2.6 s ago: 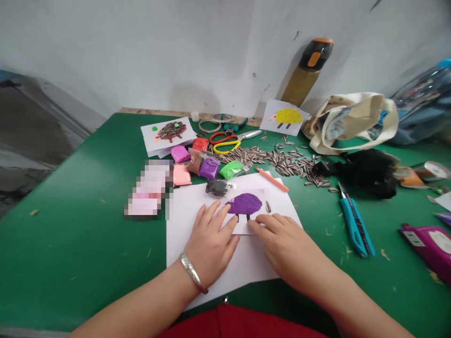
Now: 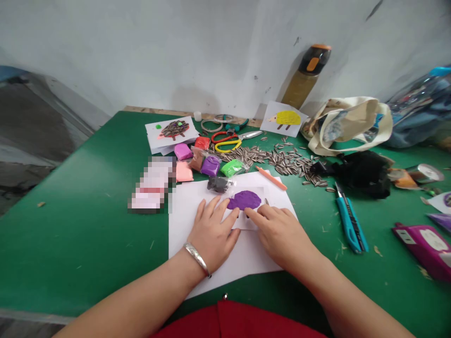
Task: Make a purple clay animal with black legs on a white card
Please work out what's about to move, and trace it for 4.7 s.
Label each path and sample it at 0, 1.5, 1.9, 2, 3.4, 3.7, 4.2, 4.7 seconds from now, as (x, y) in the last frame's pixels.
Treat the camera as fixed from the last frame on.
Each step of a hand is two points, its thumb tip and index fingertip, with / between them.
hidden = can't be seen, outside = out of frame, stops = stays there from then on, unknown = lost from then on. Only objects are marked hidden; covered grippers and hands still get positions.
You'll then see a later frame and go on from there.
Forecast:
left hand: (237, 227)/(240, 210) (236, 227)/(239, 209) (230, 220)/(235, 213) (232, 224)/(237, 214) (231, 222)/(235, 210) (224, 214)/(229, 210) (216, 206)/(220, 210) (220, 210)/(215, 221)
right hand: (262, 225)/(246, 210) (263, 223)/(248, 212) (263, 230)/(249, 223) (265, 231)/(251, 222) (264, 229)/(251, 216) (264, 229)/(253, 221) (268, 213)/(271, 224) (218, 191)/(219, 193)

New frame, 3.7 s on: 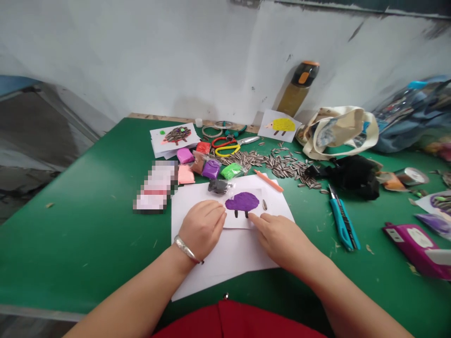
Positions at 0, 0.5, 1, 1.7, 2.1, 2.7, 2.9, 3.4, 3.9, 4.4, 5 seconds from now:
bag of peach clay: (186, 175) (186, 175) (186, 175) (186, 175) (186, 175) (186, 179) (185, 179) (191, 156) (235, 175) (234, 187) (235, 186)
left hand: (224, 214)/(229, 210) (217, 206)/(220, 210) (221, 210)/(216, 220) (223, 212)/(218, 222) (223, 212)/(218, 223) (222, 212)/(218, 223) (221, 212)/(218, 222) (205, 200)/(208, 206) (249, 193)/(242, 159) (236, 195)/(241, 172) (238, 194)/(241, 170)
right hand: (262, 228)/(252, 222) (265, 213)/(269, 223) (219, 193)/(219, 194) (194, 172)/(186, 169) (184, 167)/(188, 168) (187, 169)/(185, 168) (189, 168)/(185, 168) (203, 145)/(201, 149) (248, 168)/(248, 171) (245, 184)/(247, 189) (249, 178)/(255, 190)

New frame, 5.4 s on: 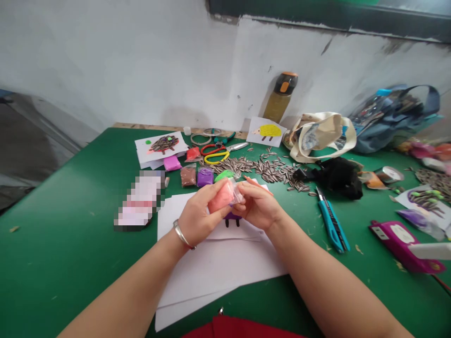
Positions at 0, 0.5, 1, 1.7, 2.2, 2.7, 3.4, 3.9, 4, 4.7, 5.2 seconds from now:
bag of peach clay: (223, 196) (223, 198) (220, 197) (219, 200) (219, 200) (221, 200) (216, 195) (213, 193) (214, 194) (192, 190) (192, 190)
small piece of peach clay: hidden hidden hidden hidden hidden hidden (233, 191) (236, 187) (235, 188) (227, 193) (223, 196)
left hand: (230, 206)/(228, 179) (228, 208)/(231, 183) (229, 206)/(226, 184) (229, 205)/(227, 185) (227, 207)/(228, 187) (227, 205)/(228, 186) (225, 200)/(221, 181) (220, 197)/(214, 180) (221, 201)/(216, 182) (232, 206)/(232, 190) (224, 197)/(226, 194)
right hand: (237, 187)/(246, 196) (233, 200)/(234, 199) (231, 196)/(235, 198) (230, 197)/(231, 204) (228, 200)/(232, 207) (227, 200)/(233, 209) (233, 190)/(234, 195) (244, 176)/(243, 184) (243, 177)/(242, 184) (230, 190)/(235, 190) (225, 195)/(220, 194)

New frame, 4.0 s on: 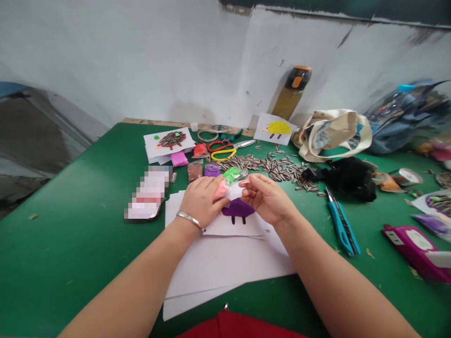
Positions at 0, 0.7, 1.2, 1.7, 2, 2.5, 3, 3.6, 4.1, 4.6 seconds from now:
bag of peach clay: (221, 190) (201, 185) stops
small piece of peach clay: (242, 185) (235, 190) (231, 193) (231, 190) (232, 188) (231, 193) (231, 197) (229, 195) (228, 195) (231, 200)
left hand: (227, 197)/(223, 178) (240, 203)/(240, 187) (231, 194)/(233, 190) (231, 195)/(236, 188) (234, 195)/(235, 195) (232, 194)/(233, 196) (231, 195)/(231, 198) (229, 194)/(232, 195) (233, 196)/(235, 194) (234, 196)/(233, 201)
right hand: (252, 174)/(250, 181) (238, 187)/(243, 187) (232, 191)/(228, 190) (234, 191)/(229, 193) (234, 194)/(232, 185) (232, 194)/(233, 203) (233, 195)/(233, 203) (232, 195)/(229, 201) (230, 197)/(228, 200) (234, 196)/(238, 206)

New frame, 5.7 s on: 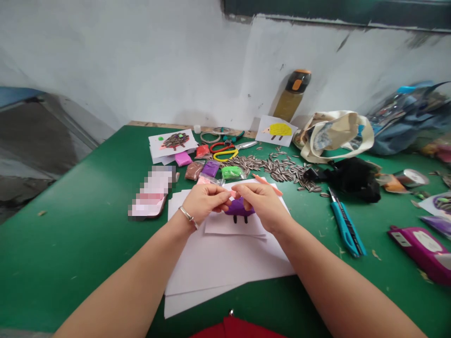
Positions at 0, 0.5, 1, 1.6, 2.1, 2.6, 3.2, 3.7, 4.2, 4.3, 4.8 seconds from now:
left hand: (235, 194)/(233, 197) (235, 189)/(233, 196) (236, 194)/(232, 200) (236, 196)/(233, 201) (236, 191)/(232, 200) (235, 196)/(231, 203) (233, 184)/(230, 201) (236, 200)/(230, 208) (237, 195)/(232, 207) (234, 189)/(231, 204) (238, 200)/(230, 207)
right hand: (238, 188)/(237, 200) (234, 193)/(241, 202) (234, 192)/(237, 201) (232, 197)/(234, 204) stops

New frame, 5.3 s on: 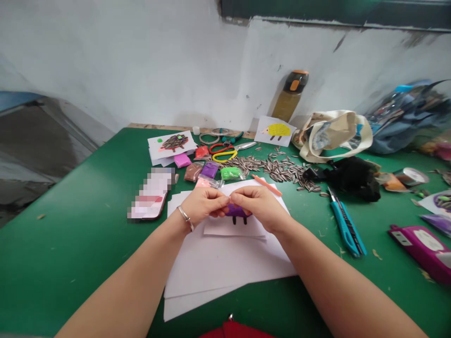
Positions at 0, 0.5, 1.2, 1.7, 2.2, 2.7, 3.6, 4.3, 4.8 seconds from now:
small piece of peach clay: (229, 199) (228, 199) (229, 200) (231, 201) (230, 201) (232, 199) (232, 198) (227, 202) (221, 210)
left hand: (235, 199)/(229, 207) (232, 189)/(229, 203) (234, 193)/(228, 205) (233, 198)/(229, 205) (237, 200)/(229, 208) (236, 197)/(229, 207) (237, 195)/(230, 206) (233, 201)/(226, 207) (219, 202)/(214, 212)
right hand: (232, 197)/(233, 205) (231, 198)/(235, 207) (232, 198)/(235, 205) (235, 196)/(237, 204) (233, 198)/(237, 207) (232, 199)/(238, 207) (233, 196)/(237, 205) (231, 200)/(235, 210) (228, 208)/(231, 219)

